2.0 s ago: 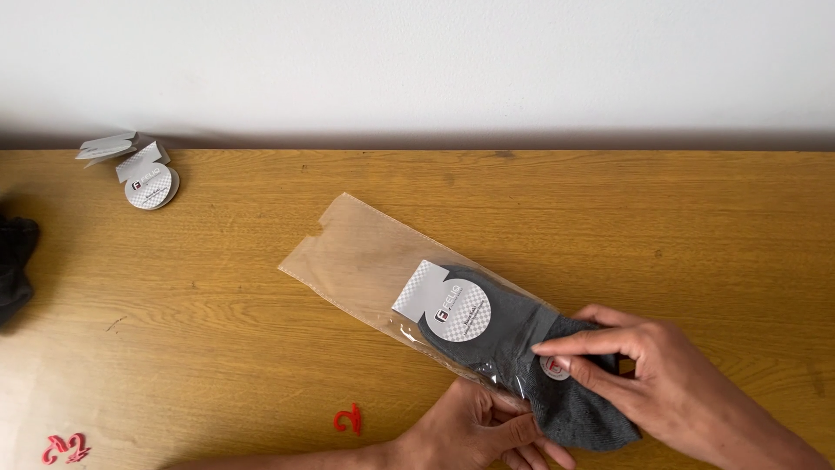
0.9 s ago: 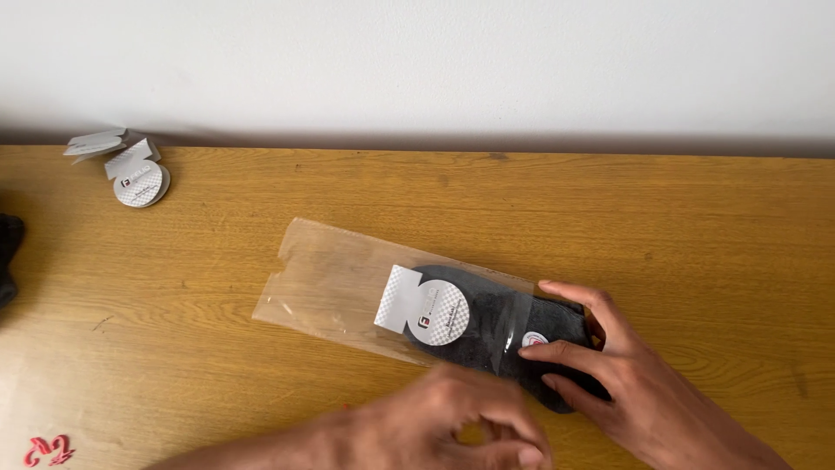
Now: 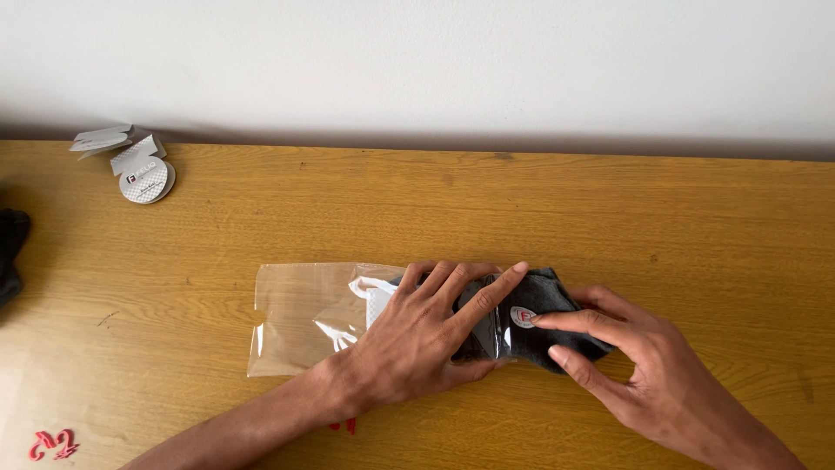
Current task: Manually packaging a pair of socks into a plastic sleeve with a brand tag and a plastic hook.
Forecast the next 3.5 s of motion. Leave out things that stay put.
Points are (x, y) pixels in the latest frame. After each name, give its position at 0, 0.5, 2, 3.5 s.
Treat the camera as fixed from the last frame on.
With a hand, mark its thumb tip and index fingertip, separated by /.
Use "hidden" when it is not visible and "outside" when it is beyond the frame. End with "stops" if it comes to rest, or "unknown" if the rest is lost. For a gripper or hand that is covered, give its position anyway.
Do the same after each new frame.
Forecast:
dark gray socks with brand tag: (489, 326) (493, 314) (482, 343) (513, 298)
clear plastic sleeve: (381, 316) (382, 322) (381, 333) (450, 318)
left hand: (499, 364)/(522, 266) (498, 348)/(512, 255) (520, 403)/(514, 258) (498, 239)/(494, 245)
right hand: (556, 356)/(534, 328) (549, 388)/(530, 328) (543, 363)/(521, 336) (611, 295)/(590, 256)

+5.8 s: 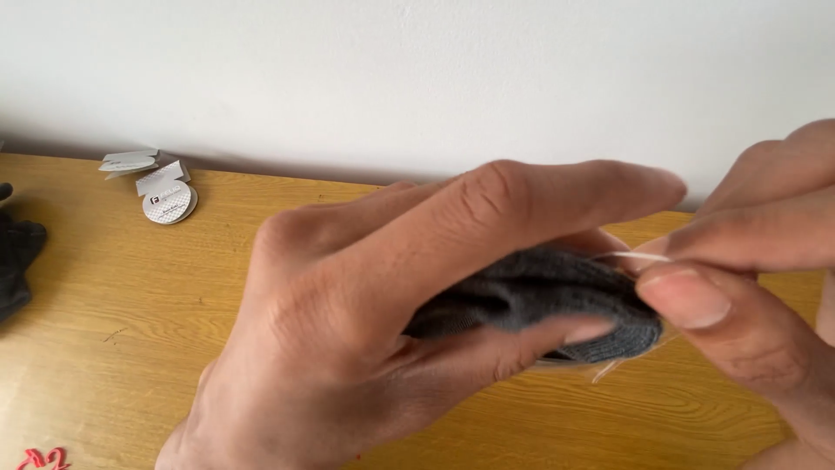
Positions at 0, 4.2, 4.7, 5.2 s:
dark gray socks with brand tag: (535, 298) (421, 332) (406, 330) (411, 321)
clear plastic sleeve: (574, 333) (419, 326) (402, 324) (405, 317)
left hand: (494, 277)/(497, 258) (343, 230)/(346, 242) (300, 243)/(304, 262) (457, 402)/(483, 334)

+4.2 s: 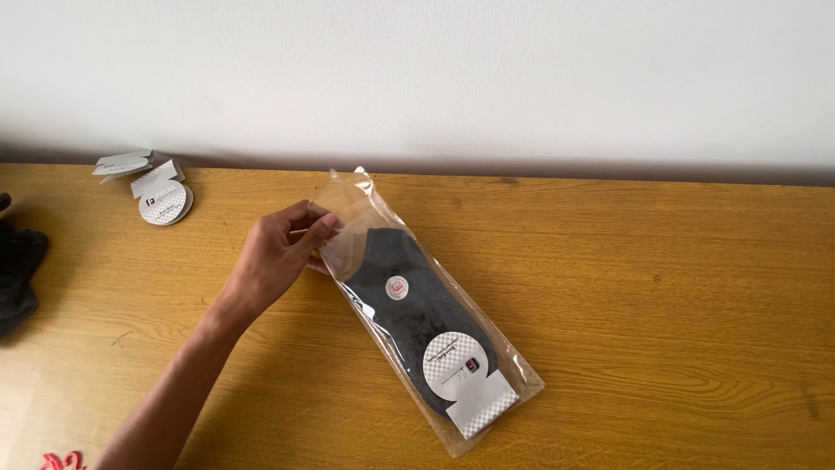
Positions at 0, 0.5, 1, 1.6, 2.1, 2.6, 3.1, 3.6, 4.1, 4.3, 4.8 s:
dark gray socks with brand tag: (420, 320) (405, 318) (405, 310) (396, 304) (394, 301) (395, 294) (397, 300) stops
clear plastic sleeve: (417, 313) (401, 312) (398, 306) (387, 303) (384, 300) (385, 298) (388, 304) stops
red plastic hook: hidden hidden hidden (545, 356) (537, 355) (517, 371) (518, 377) (517, 376) (522, 363) stops
left hand: (335, 221)/(339, 233) (293, 236)/(300, 255) (454, 389)/(479, 320) (505, 345)/(480, 318) (490, 328)/(461, 313) (493, 318)/(466, 302) (499, 331)/(467, 313) (501, 335)/(470, 316) (501, 323)/(491, 306) stops

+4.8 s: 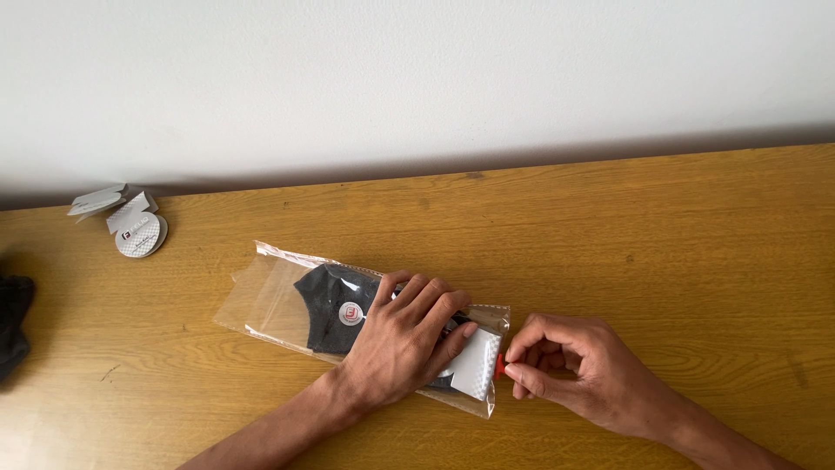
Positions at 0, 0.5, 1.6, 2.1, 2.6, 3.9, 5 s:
dark gray socks with brand tag: (369, 315) (390, 316) (403, 334) (402, 331) (403, 334) (447, 290) (447, 290)
clear plastic sleeve: (361, 322) (371, 325) (376, 336) (373, 337) (374, 341) (458, 307) (445, 301)
red plastic hook: (501, 366) (515, 341) (521, 342) (519, 346) (525, 353) (423, 180) (423, 180)
left hand: (475, 322)/(465, 306) (481, 430)/(508, 304) (476, 413)/(495, 291) (498, 390)/(500, 308) (497, 405)/(494, 301) (399, 337)/(422, 314) (425, 404)/(397, 404)
right hand: (510, 374)/(513, 372) (518, 352)/(518, 350) (527, 348)/(523, 344) (518, 366)/(520, 360) (527, 362)/(528, 358) (508, 405)/(483, 392) (502, 401)/(524, 400)

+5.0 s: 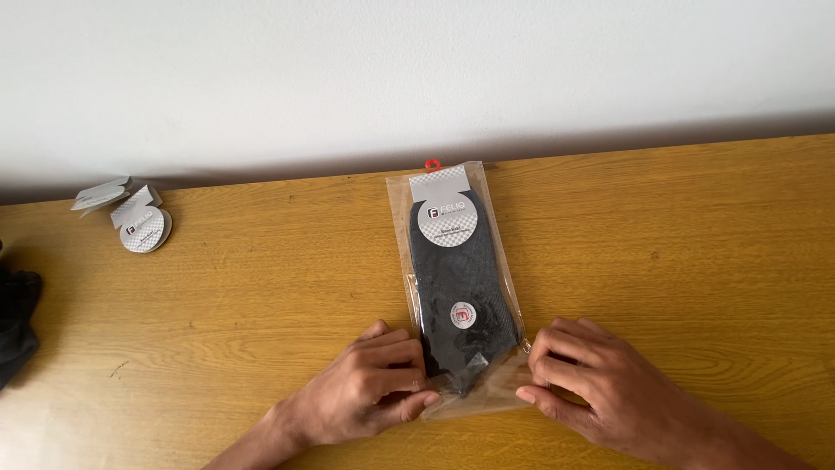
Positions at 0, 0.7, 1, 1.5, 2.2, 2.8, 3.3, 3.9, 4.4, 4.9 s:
dark gray socks with brand tag: (458, 285) (458, 285) (458, 285) (458, 285) (458, 285) (483, 291) (562, 353) outside outside outside
clear plastic sleeve: (458, 290) (459, 283) (458, 284) (461, 290) (461, 291) (484, 299) (552, 353) outside outside outside
red plastic hook: (433, 164) (433, 164) (433, 164) (433, 164) (433, 164) (444, 172) (510, 234) outside outside outside
left hand: (437, 397)/(408, 396) (435, 369)/(460, 344) (434, 370)/(464, 349) (445, 393)/(470, 371) (438, 391)/(472, 372) (438, 374)/(445, 308) (435, 360)/(470, 357) (406, 361)/(435, 340) unknown
right hand: (518, 394)/(542, 393) (527, 364)/(527, 324) (511, 433)/(477, 370) (510, 422)/(479, 358) (521, 394)/(498, 330) (540, 314)/(529, 288) (581, 360)/(586, 297) outside outside outside

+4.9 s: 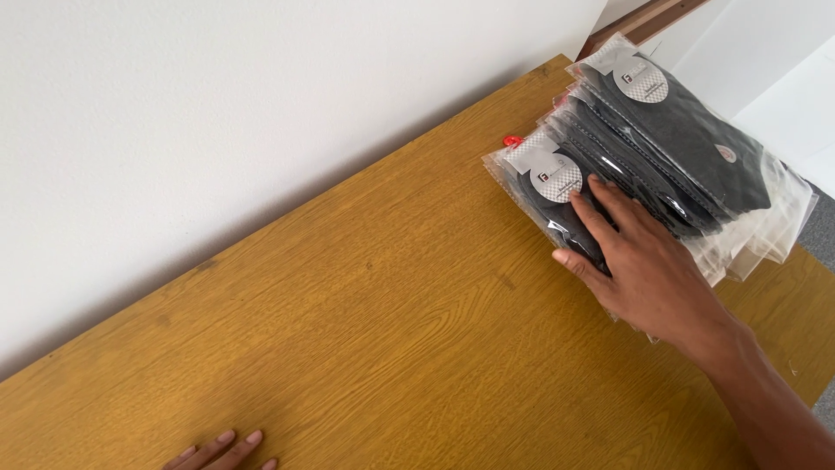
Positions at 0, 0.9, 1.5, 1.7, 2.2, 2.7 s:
dark gray socks with brand tag: (582, 225) (577, 212) (581, 209) (589, 203) stops
clear plastic sleeve: (582, 228) (577, 217) (581, 214) (593, 212) stops
red plastic hook: (514, 141) (515, 125) stops
stack of packaged socks: (678, 163) (675, 160) (674, 161) (672, 156) (664, 168) (658, 170)
right hand: (560, 260)/(573, 192) (558, 228)/(574, 177) (563, 222)/(578, 175) (600, 193)/(612, 142) (612, 162)/(654, 52) (610, 150)/(645, 63)

